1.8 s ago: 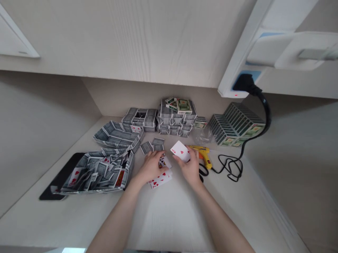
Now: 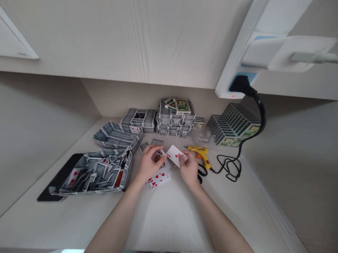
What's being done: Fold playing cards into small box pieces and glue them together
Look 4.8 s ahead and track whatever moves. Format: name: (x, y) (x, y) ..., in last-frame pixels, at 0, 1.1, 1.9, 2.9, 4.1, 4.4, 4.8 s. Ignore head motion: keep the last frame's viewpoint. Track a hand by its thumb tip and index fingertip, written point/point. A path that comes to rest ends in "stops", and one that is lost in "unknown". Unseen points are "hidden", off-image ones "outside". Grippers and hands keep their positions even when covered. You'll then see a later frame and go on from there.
king of spades playing card: (159, 157) (167, 159) (171, 158) stops
left hand: (165, 157)/(164, 149) (162, 152)/(158, 144) (166, 156)/(167, 157) (165, 155)/(164, 152) stops
right hand: (180, 156)/(181, 154) (172, 159)/(171, 158) (177, 155)/(175, 159) (173, 157)/(172, 159) (174, 157)/(173, 158) (174, 157)/(174, 158) (174, 158)/(171, 155)

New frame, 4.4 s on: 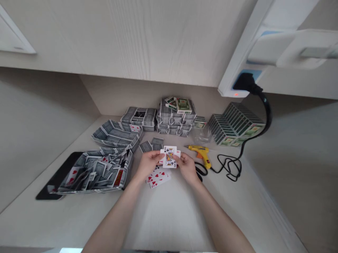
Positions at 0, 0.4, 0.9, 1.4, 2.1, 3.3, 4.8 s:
left hand: (166, 155)/(166, 152) (166, 155)/(166, 153) (164, 155)/(166, 154) (168, 158)/(169, 155) (169, 158)/(167, 158) (166, 153)/(163, 164) (169, 157)/(168, 157)

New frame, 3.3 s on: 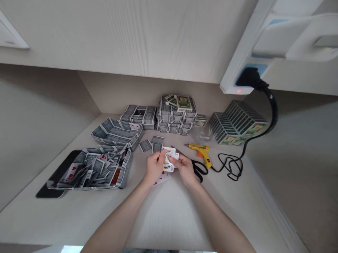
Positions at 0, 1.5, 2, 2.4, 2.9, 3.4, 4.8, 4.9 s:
red hearts playing card: (175, 157) (179, 154) (178, 153) stops
king of spades playing card: (168, 160) (172, 156) (170, 154) (171, 153) (175, 156) (173, 154) stops
left hand: (166, 152)/(162, 163) (169, 156)/(167, 156) (168, 156)/(166, 157) (168, 155)/(166, 158) (172, 159)/(170, 162) (170, 158)/(168, 160) stops
right hand: (170, 159)/(169, 156) (175, 156)/(175, 154) (178, 154)/(174, 151) (178, 155)/(174, 151) (180, 156)/(177, 152) (180, 156)/(177, 154) stops

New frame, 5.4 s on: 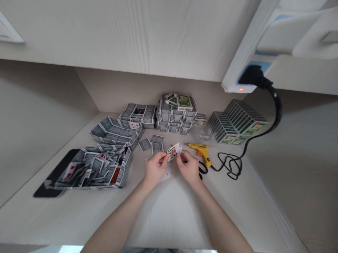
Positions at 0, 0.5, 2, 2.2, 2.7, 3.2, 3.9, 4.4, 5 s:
king of spades playing card: (173, 152) (175, 152) (173, 158) (173, 158) (173, 160) (167, 159) (168, 161) stops
left hand: (170, 158)/(169, 159) (171, 159)/(170, 160) (170, 157)/(165, 159) (171, 157)/(165, 159) (172, 157)/(167, 161) (165, 153)/(163, 150) (163, 154)/(164, 154) (165, 155)/(165, 154) (165, 156)/(167, 149)
right hand: (179, 155)/(176, 153) (180, 156)/(177, 156) (180, 154)/(176, 161) (179, 154)/(176, 161) (178, 156)/(175, 157) (172, 159)/(169, 152) (173, 157)/(172, 157) stops

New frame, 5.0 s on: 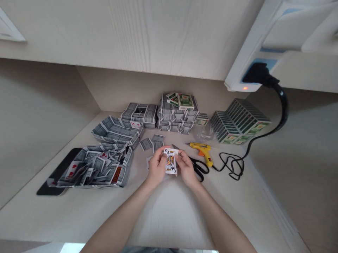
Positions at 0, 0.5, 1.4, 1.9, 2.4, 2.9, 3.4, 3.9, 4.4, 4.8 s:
king of spades playing card: (171, 162) (171, 162) (171, 165) (170, 166) (169, 162) (168, 164) (166, 165) (166, 165) (167, 165) (169, 155)
left hand: (166, 155)/(169, 148) (166, 155)/(169, 150) (166, 156)/(170, 155) (165, 157)/(171, 158) (167, 153)/(168, 153) (168, 153)/(168, 155) (168, 152)/(167, 158) (171, 157)/(166, 162) (171, 153)/(166, 161) (171, 154)/(166, 155)
right hand: (175, 155)/(174, 155) (175, 155)/(175, 156) (176, 157)/(176, 157) (177, 154)/(173, 158) (174, 155)/(174, 159) (169, 160)/(169, 164) (170, 160)/(169, 165) (166, 164)/(169, 168) (167, 162)/(170, 169) (173, 156)/(174, 161)

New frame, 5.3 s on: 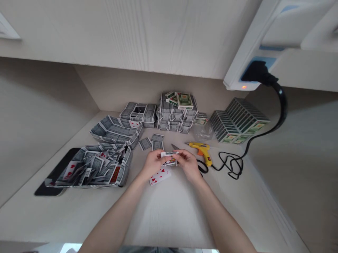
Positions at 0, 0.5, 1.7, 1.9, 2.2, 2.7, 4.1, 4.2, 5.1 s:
king of spades playing card: (169, 158) (173, 150) (168, 158) (169, 157) (169, 158) (169, 159) (168, 163) (169, 164) (167, 161)
left hand: (172, 158)/(168, 158) (168, 149)/(168, 150) (163, 152)/(165, 153) (164, 151)/(166, 150) (166, 152)/(166, 153) (167, 152)/(168, 152) (164, 154)/(167, 155) (165, 155)/(168, 157) (168, 151)/(168, 156)
right hand: (174, 154)/(174, 153) (179, 151)/(179, 154) (173, 155)/(172, 156) (174, 155)/(171, 153) (174, 155)/(171, 152) (175, 155)/(172, 155) (175, 152)/(166, 162) (172, 155)/(166, 165) (171, 156)/(165, 160)

